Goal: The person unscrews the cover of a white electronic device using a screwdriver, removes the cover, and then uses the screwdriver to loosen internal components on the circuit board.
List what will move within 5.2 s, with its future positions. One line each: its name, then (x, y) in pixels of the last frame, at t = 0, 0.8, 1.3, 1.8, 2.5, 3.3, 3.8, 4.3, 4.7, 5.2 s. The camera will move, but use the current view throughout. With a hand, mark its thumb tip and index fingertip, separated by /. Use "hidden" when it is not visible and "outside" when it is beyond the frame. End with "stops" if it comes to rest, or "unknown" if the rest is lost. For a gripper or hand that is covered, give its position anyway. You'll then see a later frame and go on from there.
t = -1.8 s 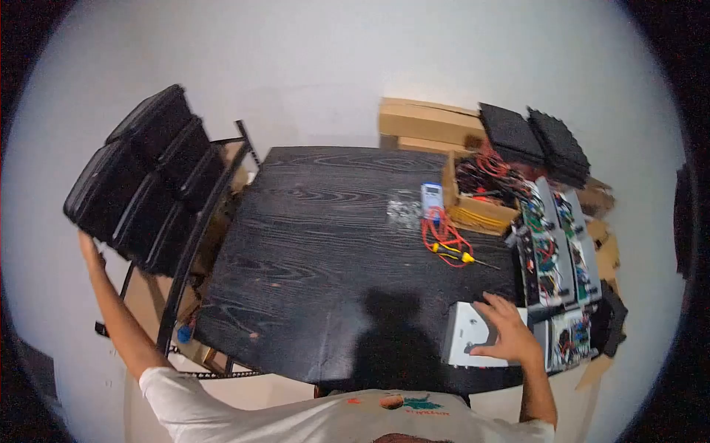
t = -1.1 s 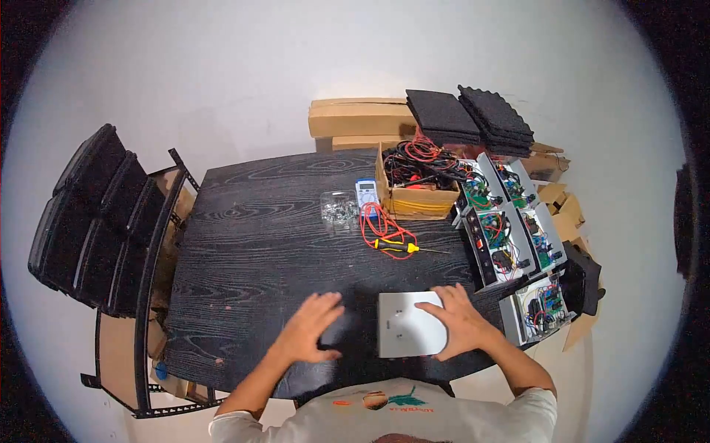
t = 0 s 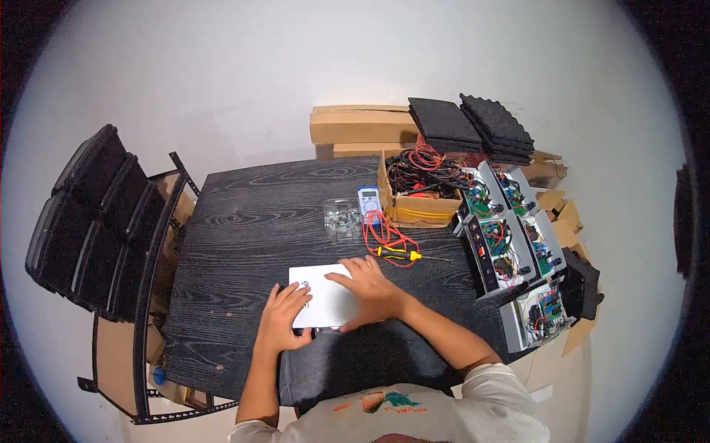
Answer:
white electronic device box: (327, 296) (333, 295) (306, 285) stops
yellow and black screwdriver: (414, 256) (427, 242) (420, 278) (404, 315) stops
left hand: (309, 330)/(310, 298) (379, 327)/(380, 317) (352, 316)/(352, 290) (353, 319)/(351, 314) (352, 319)/(353, 311) (352, 319)/(354, 307) (354, 318)/(353, 284) stops
right hand: (346, 317)/(331, 274) (424, 256)/(429, 241) (442, 301)/(432, 286) (423, 319)/(408, 307) (421, 318)/(408, 306) (413, 310)/(409, 305) (416, 314)/(413, 311) (417, 308)/(410, 304) stops

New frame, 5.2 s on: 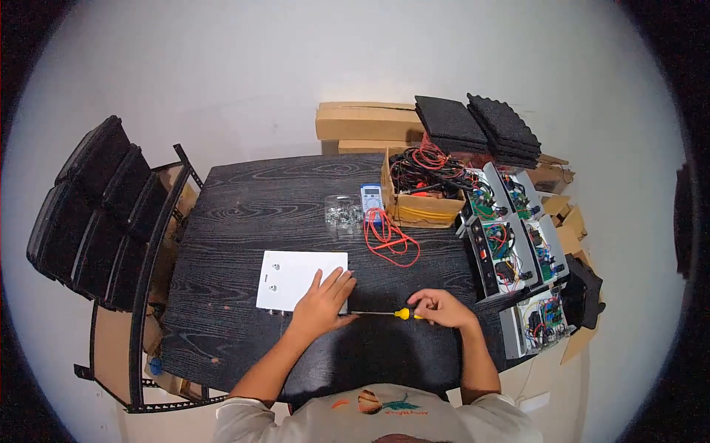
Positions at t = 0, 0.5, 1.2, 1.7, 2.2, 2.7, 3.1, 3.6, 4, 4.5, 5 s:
yellow and black screwdriver: (402, 313) (402, 313) (403, 313) (403, 314) (403, 312) (417, 275) (413, 277) (402, 289) stops
left hand: (354, 317)/(353, 280) (355, 317)/(353, 281) (357, 317)/(352, 281) (357, 318)/(353, 284) (354, 317)/(349, 307) (355, 316)/(352, 307) (368, 284)/(354, 250) (353, 300)/(355, 268) (354, 300)/(355, 268) (354, 299)/(355, 268) (371, 298)/(358, 276)
right hand: (414, 312)/(409, 303) (416, 307)/(410, 302) (417, 309)/(408, 302) (416, 314)/(410, 306) (417, 313)/(410, 304) (430, 281)/(426, 279) (426, 284)/(424, 280) (417, 292)/(414, 289) (419, 291)/(416, 291) (418, 292)/(415, 291) (417, 300)/(415, 289)

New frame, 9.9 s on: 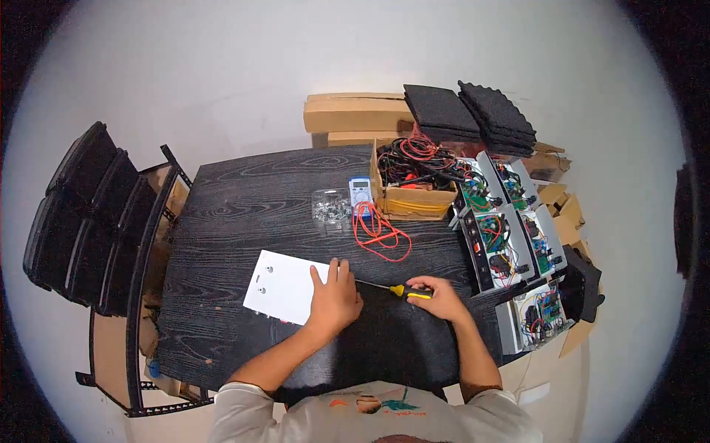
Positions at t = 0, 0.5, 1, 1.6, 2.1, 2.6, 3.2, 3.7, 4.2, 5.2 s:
white electronic device box: (293, 289) (293, 290) (296, 291) (274, 291) (257, 291) (275, 285) (273, 266) stops
yellow and black screwdriver: (396, 290) (401, 284) (405, 281) (408, 279) (412, 269) (410, 275) (371, 302) (366, 302) (366, 301) (366, 294)
left hand: (357, 296)/(346, 275) (350, 276)/(347, 276) (343, 265)/(326, 248) (254, 288)/(242, 269) (264, 326)/(226, 297) (296, 336)/(289, 300) (315, 301)/(314, 294) stops
right hand: (409, 300)/(408, 285) (414, 295)/(414, 282) (417, 291)/(418, 279) (420, 289)/(422, 277) (426, 282)/(428, 270) (425, 286)/(425, 275) (388, 310)/(385, 298) (382, 310)/(380, 298) (382, 308)/(378, 297) (381, 300)/(380, 285)

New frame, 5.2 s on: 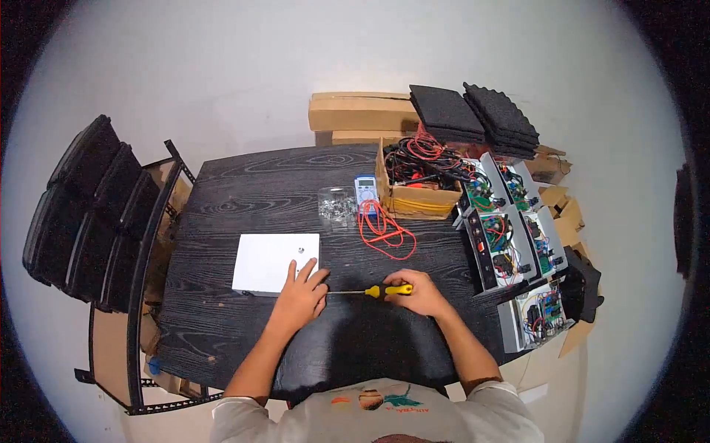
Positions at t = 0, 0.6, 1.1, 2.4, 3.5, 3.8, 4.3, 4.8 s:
yellow and black screwdriver: (372, 291) (372, 298) (372, 294) (374, 299) (374, 297) (382, 286) (392, 264) (381, 275)
left hand: (323, 297)/(323, 291) (324, 299)/(321, 289) (324, 299)/(320, 291) (328, 300)/(322, 285) (324, 301)/(320, 294) (325, 300)/(321, 292) (331, 261)/(318, 233) (328, 282)/(327, 255)
right hand: (386, 297)/(385, 283) (391, 305)/(390, 296) (389, 296)/(388, 287) (390, 304)/(390, 294) (392, 300)/(392, 288) (401, 292)/(401, 280) (409, 270)/(407, 266) (399, 279)/(397, 276)

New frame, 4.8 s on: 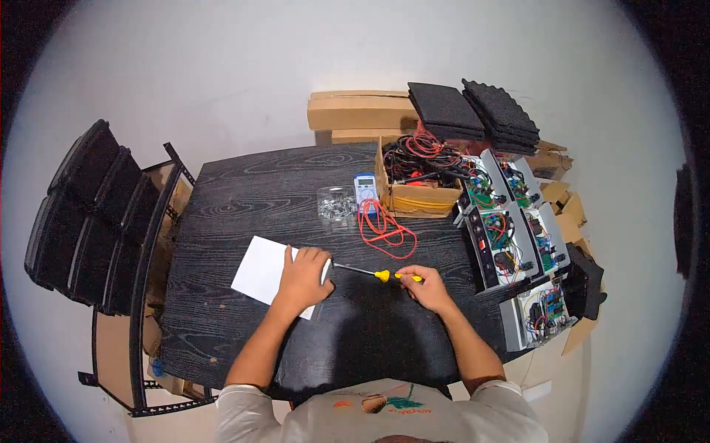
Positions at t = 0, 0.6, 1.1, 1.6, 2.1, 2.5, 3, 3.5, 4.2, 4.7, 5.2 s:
right hand: (400, 278)/(398, 276) (399, 279)/(397, 278) (397, 282)/(396, 275) (396, 286)/(396, 274) (396, 297)/(393, 289) (393, 296)/(393, 282) (395, 291)/(394, 280) stops

